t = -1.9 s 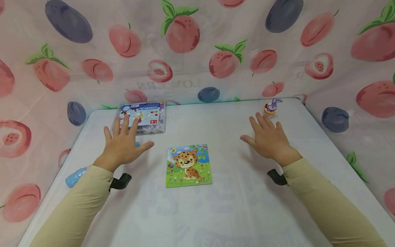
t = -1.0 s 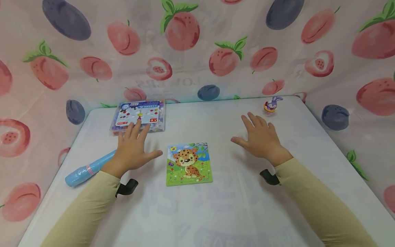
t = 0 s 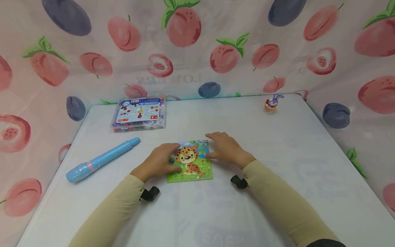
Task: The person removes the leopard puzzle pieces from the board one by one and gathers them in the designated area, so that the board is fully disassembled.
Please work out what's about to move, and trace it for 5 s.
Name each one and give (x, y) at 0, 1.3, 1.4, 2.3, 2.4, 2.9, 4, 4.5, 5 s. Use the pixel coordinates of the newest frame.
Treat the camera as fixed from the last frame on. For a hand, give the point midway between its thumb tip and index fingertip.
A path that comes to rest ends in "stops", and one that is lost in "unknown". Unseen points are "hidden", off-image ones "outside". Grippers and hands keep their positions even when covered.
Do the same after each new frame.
blue and green puzzle piece: (202, 148) (202, 148) (202, 148) (201, 147) (201, 147) (201, 147) (217, 144) (244, 143) (262, 143)
left hand: (182, 157) (188, 158) stops
right hand: (206, 146) (202, 148) (202, 147) (201, 147) (201, 147) (200, 147) (221, 142) (247, 141) (265, 142)

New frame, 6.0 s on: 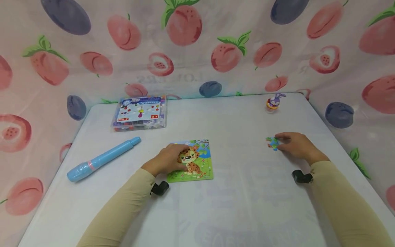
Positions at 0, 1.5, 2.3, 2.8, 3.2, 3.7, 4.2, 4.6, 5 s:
left hand: (191, 158) (183, 156) (182, 154) unknown
right hand: (276, 142) (223, 137) (199, 148) (197, 150) (196, 150) (194, 147) stops

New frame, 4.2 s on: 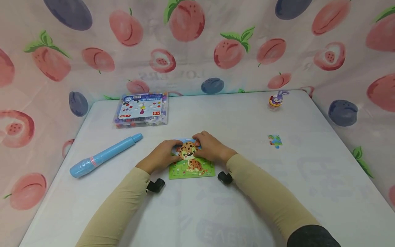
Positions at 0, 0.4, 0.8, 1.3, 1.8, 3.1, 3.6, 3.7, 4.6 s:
orange spotted puzzle piece: (191, 145) (190, 145) (190, 145) (190, 144) (190, 143) (195, 141) (214, 136) (221, 136) (251, 140)
right hand: (194, 145) (194, 146) (194, 145) (194, 144) (194, 143) (197, 139) (219, 135) (226, 135) (256, 140)

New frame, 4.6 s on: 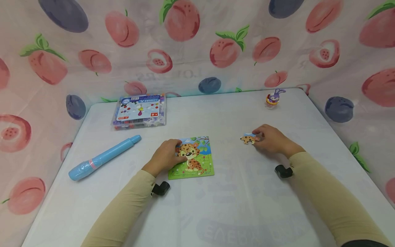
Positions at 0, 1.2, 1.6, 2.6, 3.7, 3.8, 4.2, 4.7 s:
left hand: (185, 150) (185, 150) (185, 150) (188, 153) (177, 151) stops
right hand: (254, 138) (259, 137) (259, 137) (259, 137) (227, 139) (221, 139) (200, 144) (185, 150)

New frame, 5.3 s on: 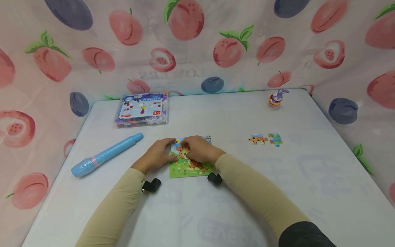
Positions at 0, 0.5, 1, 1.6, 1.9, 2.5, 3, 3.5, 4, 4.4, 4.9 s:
blue puzzle piece with yellow logo: (177, 146) (178, 146) (178, 146) (178, 145) (179, 144) (179, 143) (179, 143) (180, 143) (186, 139) (207, 136) (230, 137)
right hand: (185, 149) (184, 149) (184, 149) (184, 146) (184, 144) (183, 142) (182, 142) (183, 141) (190, 136) (211, 134) (234, 135)

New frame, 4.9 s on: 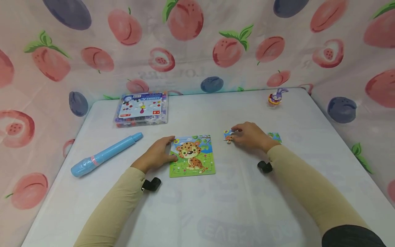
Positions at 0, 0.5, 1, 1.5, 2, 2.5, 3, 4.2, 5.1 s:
blue puzzle piece with yellow logo: (229, 137) (238, 138) (241, 138) stops
right hand: (233, 134) (241, 136) (246, 137) (245, 137) (242, 138) (241, 139) (239, 137) (206, 152) (205, 152)

